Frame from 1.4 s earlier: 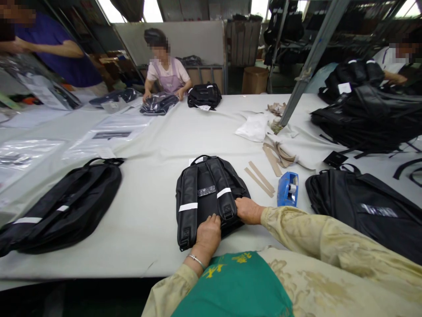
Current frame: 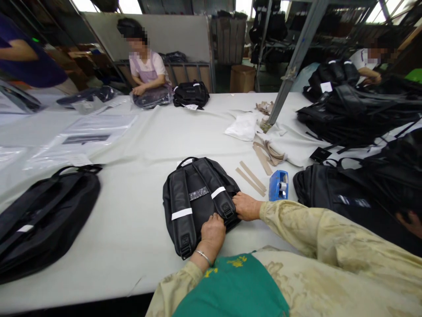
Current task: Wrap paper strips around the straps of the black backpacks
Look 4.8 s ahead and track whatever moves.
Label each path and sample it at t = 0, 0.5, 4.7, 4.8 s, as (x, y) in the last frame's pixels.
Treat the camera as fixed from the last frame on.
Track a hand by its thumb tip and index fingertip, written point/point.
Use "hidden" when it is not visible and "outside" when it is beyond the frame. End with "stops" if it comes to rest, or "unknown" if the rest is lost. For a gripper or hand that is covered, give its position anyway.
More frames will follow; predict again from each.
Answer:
black backpack: (346, 201) (346, 201) (361, 211) (371, 212)
left hand: (221, 224)/(220, 219) (220, 227)/(222, 224) (301, 194)/(293, 196) (321, 194)/(315, 202)
right hand: (235, 215)/(235, 211) (231, 212)/(231, 212) (383, 236)/(379, 238) (373, 235)/(369, 239)

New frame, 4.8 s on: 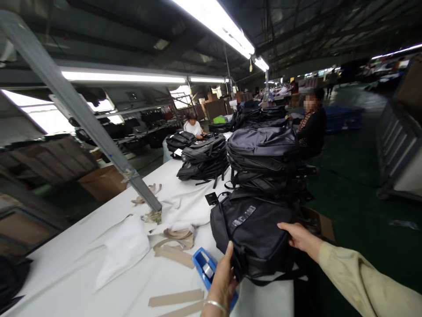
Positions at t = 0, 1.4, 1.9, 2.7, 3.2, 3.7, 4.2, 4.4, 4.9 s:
black backpack: (256, 231) outside outside outside outside outside outside outside outside

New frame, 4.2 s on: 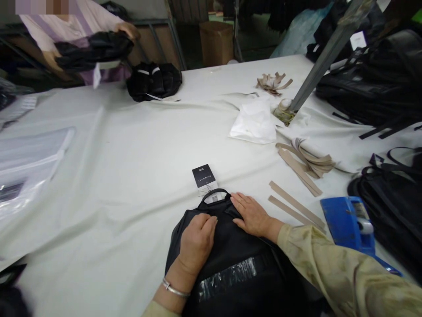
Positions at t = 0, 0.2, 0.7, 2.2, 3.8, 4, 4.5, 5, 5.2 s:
black backpack: (232, 264) (233, 263) (233, 262) (233, 262) (235, 294) (236, 295) (234, 282) outside outside
left hand: (213, 221)/(216, 217) (221, 208)/(223, 206) (225, 208)/(229, 208) (208, 213)/(201, 203) outside outside outside outside outside
right hand: (236, 221)/(230, 199) (237, 221)/(230, 199) (237, 221)/(231, 199) (231, 203)/(230, 188) outside outside (311, 277)/(299, 252) (327, 269)/(307, 258) outside

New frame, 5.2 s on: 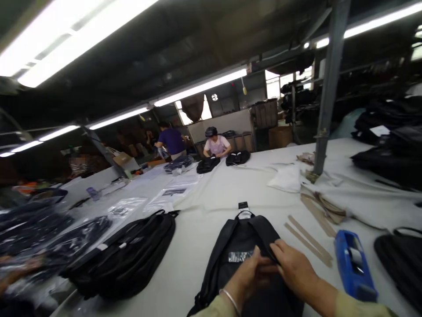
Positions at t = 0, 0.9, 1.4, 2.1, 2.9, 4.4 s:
black backpack: (245, 264) (251, 261) (249, 260) (255, 268) (247, 260) (248, 260)
paper strip: (306, 244) (306, 244) (306, 244) (306, 244) (306, 244) (289, 265)
left hand: (258, 252)/(272, 264) (267, 213)/(274, 217) (266, 218)/(269, 217) (250, 197)/(254, 198) (273, 280)/(276, 288) (267, 267)/(271, 271)
right hand: (283, 265)/(270, 251) (281, 244)/(276, 251) (273, 244)/(273, 251) (271, 254)/(266, 250) (273, 259)/(260, 247) (304, 259)/(302, 260)

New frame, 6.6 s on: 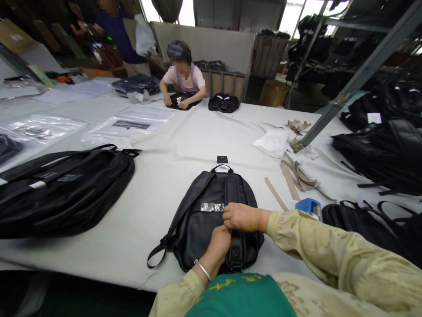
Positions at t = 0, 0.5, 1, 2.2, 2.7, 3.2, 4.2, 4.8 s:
black backpack: (218, 218) (219, 218) (220, 219) (222, 207) (221, 208) (218, 219) stops
paper strip: (228, 227) (237, 227) (234, 227) (238, 224) (238, 224) (239, 228) (239, 223) (238, 223)
piece of clear tape: hidden hidden hidden hidden (313, 241) (245, 227) (243, 223) (241, 222)
left hand: (233, 226)/(233, 229) (236, 224)/(238, 226) (236, 226)/(237, 229) (235, 228)/(235, 227) (235, 228)/(235, 227) (239, 228)/(239, 230) (238, 224)/(239, 225) (242, 224)/(242, 225)

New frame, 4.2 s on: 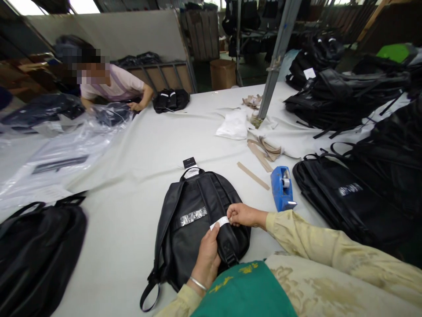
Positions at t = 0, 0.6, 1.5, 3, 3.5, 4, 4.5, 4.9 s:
black backpack: (201, 225) (200, 225) (204, 226) (201, 225) (205, 225) (208, 239) (195, 241) (188, 242)
paper strip: (220, 223) (219, 223) (236, 222) stops
left hand: (221, 223)/(223, 222) (223, 222)/(226, 221) (160, 261)/(155, 255) (162, 216)/(166, 221) (166, 222)/(168, 231) (169, 217)/(175, 224) (157, 211)/(165, 214) (159, 206)/(165, 208)
right hand: (232, 224)/(228, 220) (222, 218)/(233, 225) (240, 216)/(244, 216) (169, 243)/(175, 246) (170, 239)/(172, 245) (176, 245)/(178, 249) (165, 241)/(168, 246) (159, 240)/(163, 240)

